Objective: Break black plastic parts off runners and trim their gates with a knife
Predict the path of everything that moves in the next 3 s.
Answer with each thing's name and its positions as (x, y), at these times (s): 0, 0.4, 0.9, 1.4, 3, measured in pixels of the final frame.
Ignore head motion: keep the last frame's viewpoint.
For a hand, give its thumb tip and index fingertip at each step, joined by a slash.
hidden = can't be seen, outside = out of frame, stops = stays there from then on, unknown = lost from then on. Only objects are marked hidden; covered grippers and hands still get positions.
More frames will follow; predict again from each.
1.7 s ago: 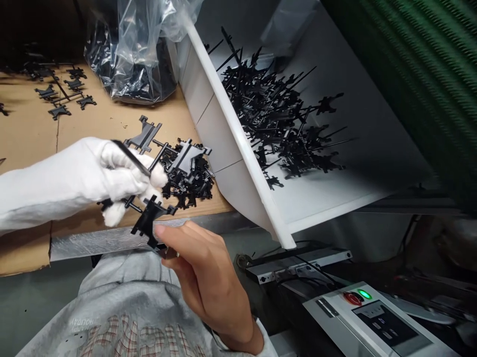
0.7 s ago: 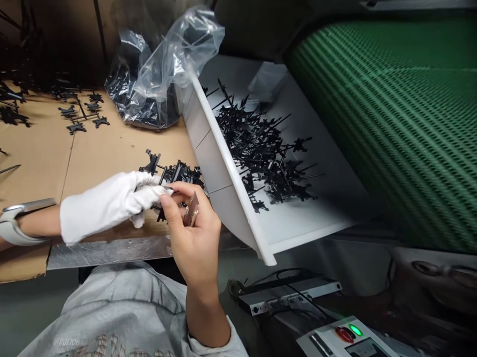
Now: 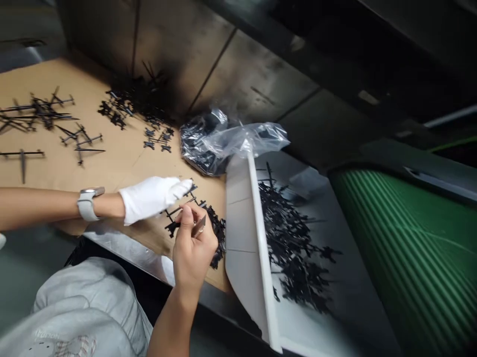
metal utility knife: (198, 227) (196, 245) (194, 266) (192, 250) (113, 200)
black plastic runner: (183, 206) (164, 222) (172, 233) (161, 234) (120, 171)
small black plastic part: (171, 227) (159, 217) (147, 208) (136, 200) hidden
small black plastic part: (190, 188) (165, 197) (169, 212) (159, 220) hidden
left hand: (181, 198)/(184, 194) (163, 197)/(156, 209) (157, 203)/(145, 207) (146, 190)/(141, 193) (110, 159)/(109, 166)

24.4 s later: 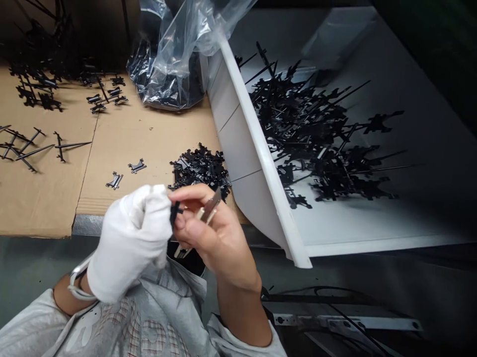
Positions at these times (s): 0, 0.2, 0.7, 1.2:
metal utility knife: (200, 222) (206, 216) (223, 175) (167, 217)
small black plastic part: (175, 213) (183, 203) (214, 171) hidden
left hand: (170, 185)/(158, 220) (177, 193)/(163, 224) (120, 180)/(120, 175) (137, 185)/(125, 189)
right hand: (163, 219)/(162, 201) (164, 210)/(170, 199) (209, 171)/(209, 167) (150, 188)/(152, 187)

